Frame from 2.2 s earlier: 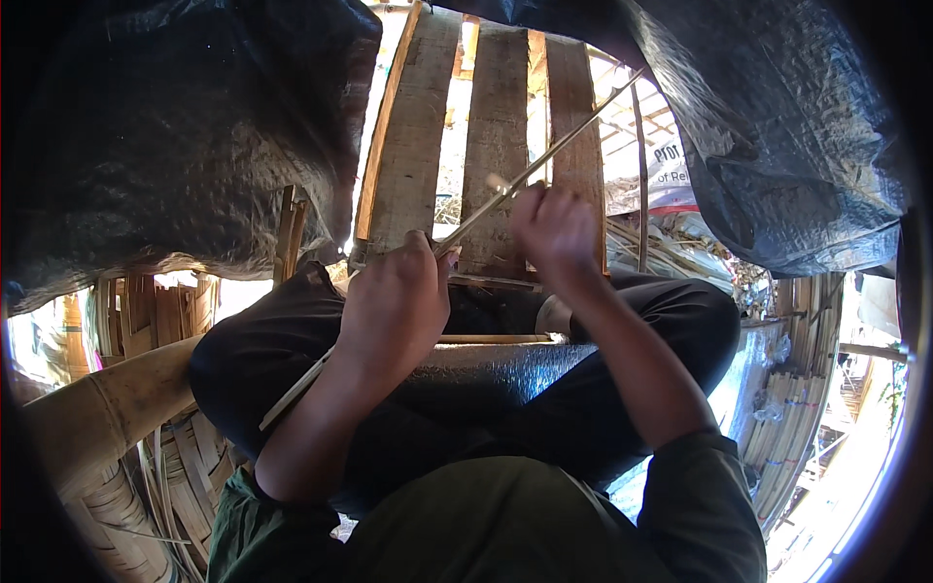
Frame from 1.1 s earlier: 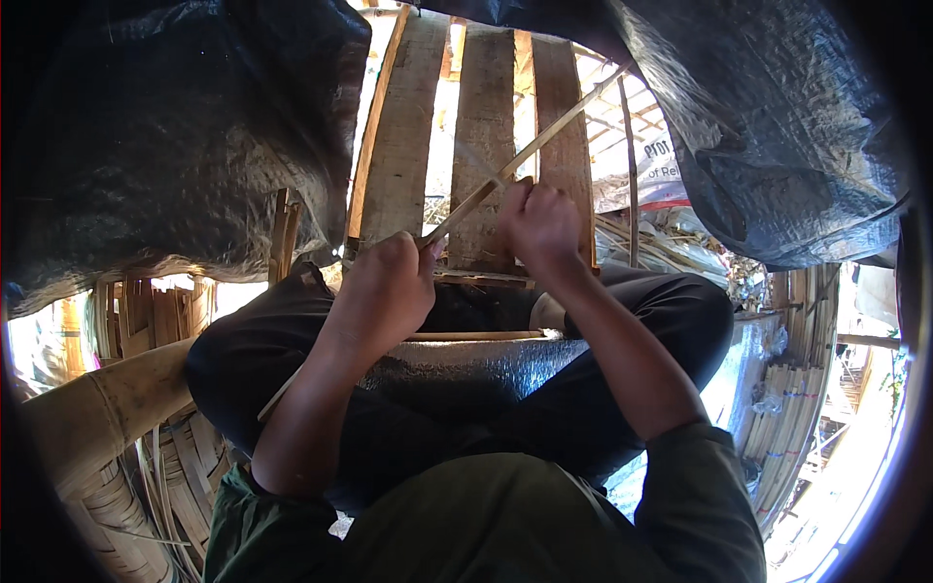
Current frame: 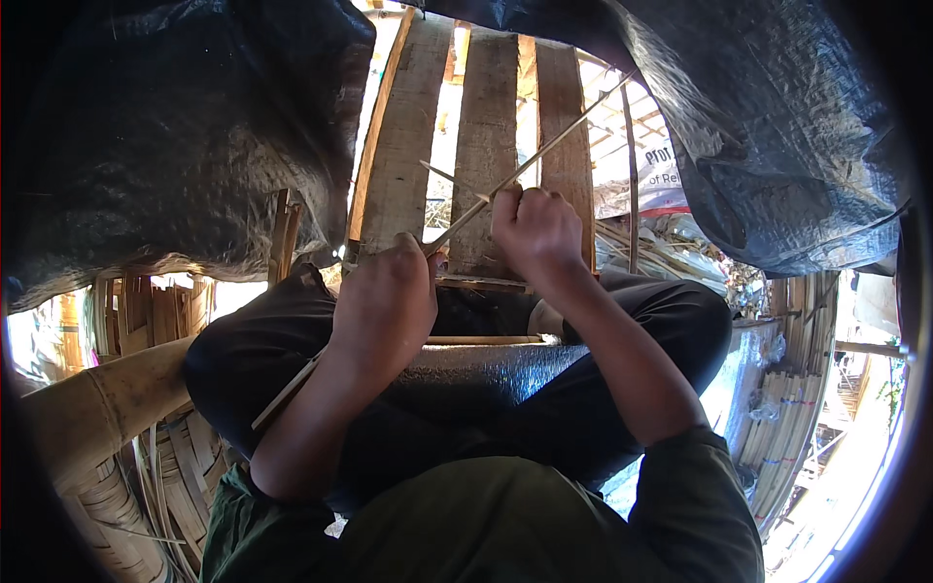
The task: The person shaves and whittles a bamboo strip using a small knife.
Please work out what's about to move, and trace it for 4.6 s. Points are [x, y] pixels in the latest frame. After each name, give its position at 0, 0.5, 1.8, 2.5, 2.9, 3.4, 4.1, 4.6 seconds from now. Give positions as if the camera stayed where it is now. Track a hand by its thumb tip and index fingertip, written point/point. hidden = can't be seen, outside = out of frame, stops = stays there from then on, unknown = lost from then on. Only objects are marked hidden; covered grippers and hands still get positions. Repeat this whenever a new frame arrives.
small knife with pink handle: [484, 198] [464, 223] [453, 230] [491, 190] [502, 185] [455, 227] [487, 197] [438, 233]
left hand: [435, 259]/[409, 266] [431, 265]/[406, 267] [414, 267]/[393, 264] [409, 265]/[397, 258] [410, 263]/[398, 256] [429, 259]/[405, 258] stops
right hand: [508, 203]/[518, 217] [509, 230]/[513, 228] [507, 223]/[507, 231] [522, 198]/[526, 212] [528, 201]/[531, 212] [483, 223]/[493, 234] [509, 212]/[515, 218] [473, 230]/[483, 240]

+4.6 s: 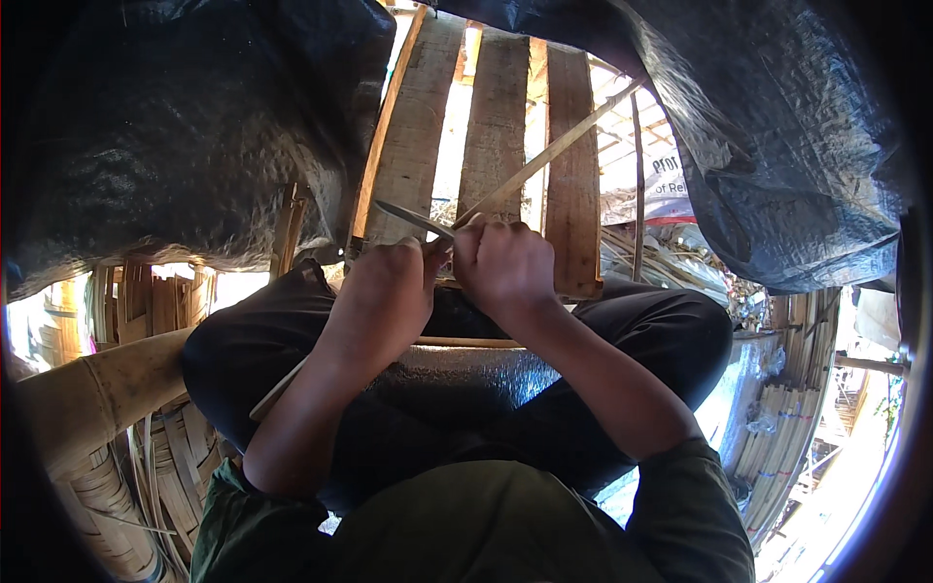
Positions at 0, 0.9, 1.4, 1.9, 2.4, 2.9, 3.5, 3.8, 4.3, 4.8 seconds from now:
small knife with pink handle: [445, 232] [481, 209] [520, 175] [495, 198] [461, 232] [518, 178] [487, 211] [507, 186] [469, 221] [506, 199]
right hand: [480, 230]/[490, 240] [503, 214]/[513, 226] [531, 179]/[537, 209] [525, 198]/[534, 217] [501, 221]/[516, 239] [538, 196]/[540, 202] [513, 224]/[517, 224] [543, 197]/[544, 199] [516, 214]/[517, 216] [532, 205]/[537, 212]

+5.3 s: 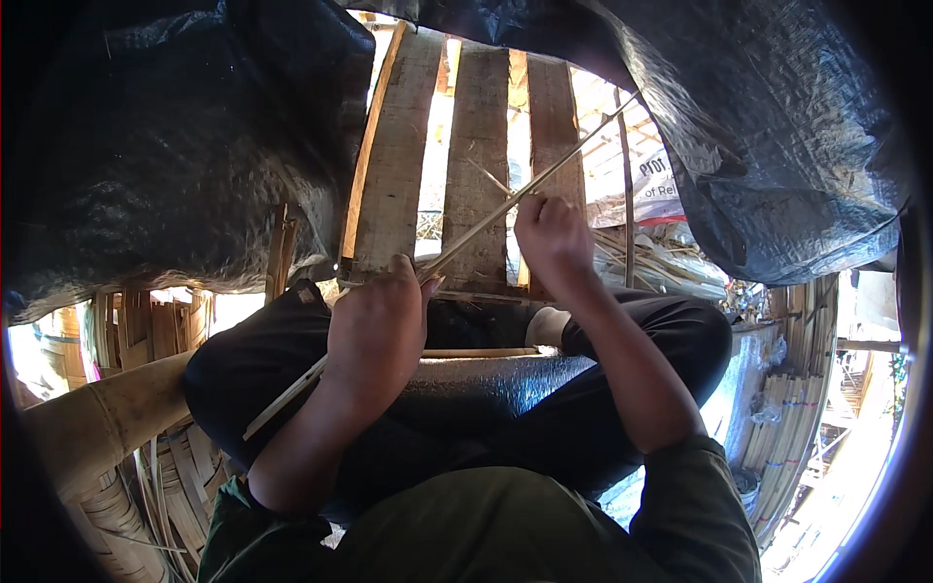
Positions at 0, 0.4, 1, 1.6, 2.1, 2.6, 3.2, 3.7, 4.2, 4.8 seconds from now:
long flat bamboo strip: [449, 252] [447, 243] [450, 229] [463, 191] [443, 176] [430, 205] [441, 227] [450, 227] stops
small knife with pink handle: [510, 194] [513, 193] [503, 227] [516, 159] [496, 136] [441, 204] [467, 210] [458, 220] [487, 197] [495, 199]
left hand: [429, 285]/[396, 273] [409, 277]/[390, 267] [392, 278]/[378, 245] [372, 263]/[364, 239] [366, 217]/[363, 199] [395, 236]/[378, 237] [411, 261]/[381, 269] [417, 264]/[388, 269] stops
right hand: [539, 205]/[540, 218] [545, 217]/[548, 220] [471, 220]/[493, 236] [488, 170]/[494, 200] [486, 151]/[503, 180] [459, 196]/[470, 220] [470, 221]/[488, 231] [465, 233]/[487, 241] [487, 230]/[497, 221] [494, 225]/[506, 220]

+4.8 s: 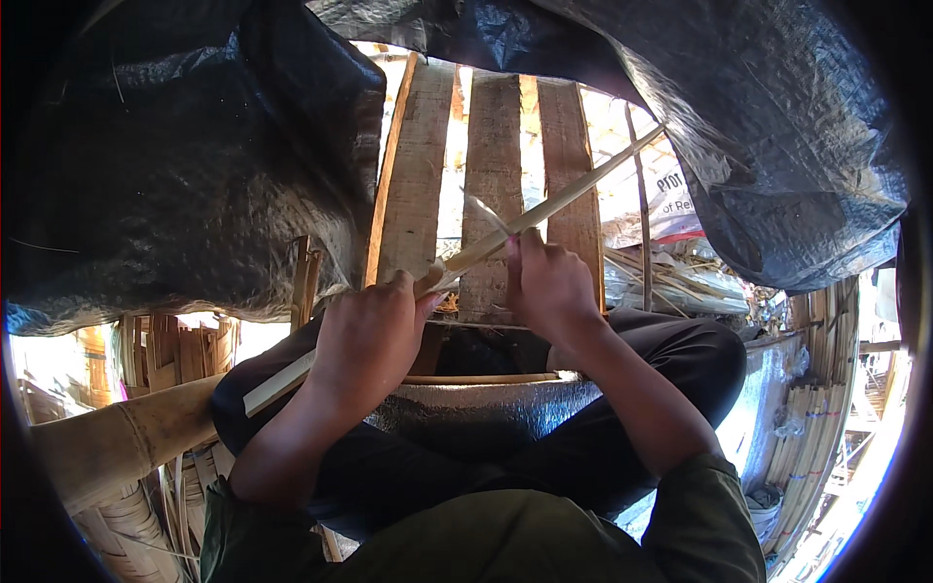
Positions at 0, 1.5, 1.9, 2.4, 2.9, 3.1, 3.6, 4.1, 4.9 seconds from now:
long flat bamboo strip: [465, 259] [478, 262] [475, 271] [462, 277] [465, 286] [465, 285] [466, 281] [463, 285] [458, 285]
small knife with pink handle: [507, 230] [500, 241] [470, 272] [470, 267] [480, 271] [481, 271] [464, 274] [462, 284] [465, 275]
left hand: [433, 299]/[405, 302] [444, 303]/[413, 309] [448, 307]/[419, 310] [444, 306]/[415, 310] [453, 310]/[426, 309] [453, 310]/[426, 308] [438, 310]/[416, 311] [430, 309]/[414, 311] [428, 310]/[408, 310]
right hand: [507, 256]/[519, 251] [502, 263]/[515, 260] [487, 282]/[500, 282] [473, 282]/[493, 288] [485, 287]/[506, 288] [488, 285]/[509, 288] [475, 289]/[496, 296] stops

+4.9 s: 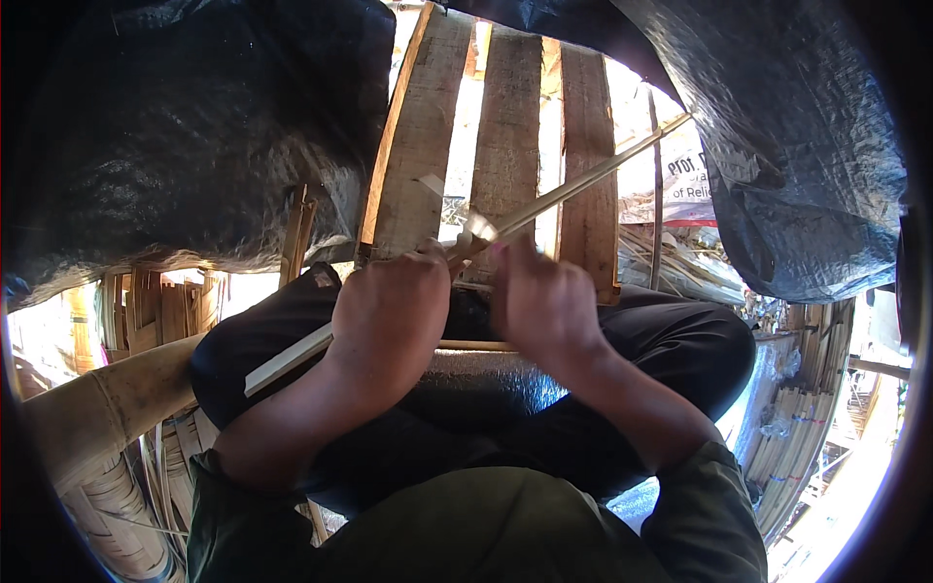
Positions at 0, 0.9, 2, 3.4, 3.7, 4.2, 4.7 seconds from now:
long flat bamboo strip: [477, 243] [474, 235] [472, 220] [492, 235] [500, 231] [500, 241] [502, 246]
small knife with pink handle: [487, 233] [492, 224] [539, 211] [508, 221] [491, 229] [512, 231] [542, 220]
left hand: [442, 269]/[419, 268] [444, 267]/[414, 268] [459, 243]/[426, 246] [476, 253]/[445, 266] [475, 255]/[444, 268] [487, 269]/[456, 268] [488, 272]/[455, 267]
right hand: [498, 257]/[513, 262] [512, 236]/[527, 242] [529, 206]/[525, 245] [545, 228]/[551, 221] [540, 234]/[542, 243] [546, 237]/[553, 239] [566, 234]/[574, 238]

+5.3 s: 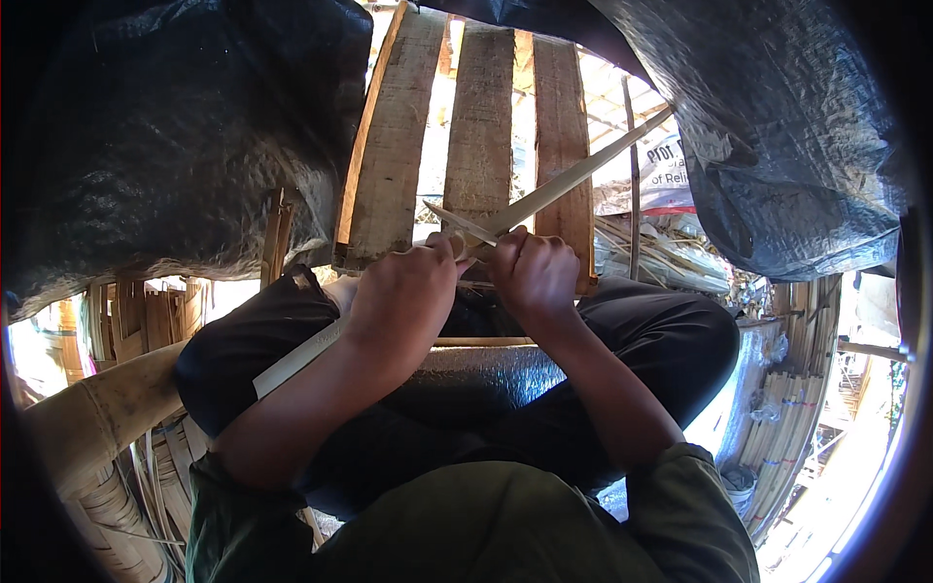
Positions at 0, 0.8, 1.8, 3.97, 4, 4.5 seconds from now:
small knife with pink handle: [488, 238] [516, 220] [511, 199] [533, 201] [521, 212] [493, 233]
left hand: [461, 266]/[431, 265] [459, 266]/[425, 270] [437, 265]/[405, 270] stops
right hand: [509, 236]/[522, 242] [539, 222]/[545, 229] [551, 211]/[554, 222] [547, 221]/[550, 228] [540, 222]/[544, 231] [532, 222]/[541, 239]

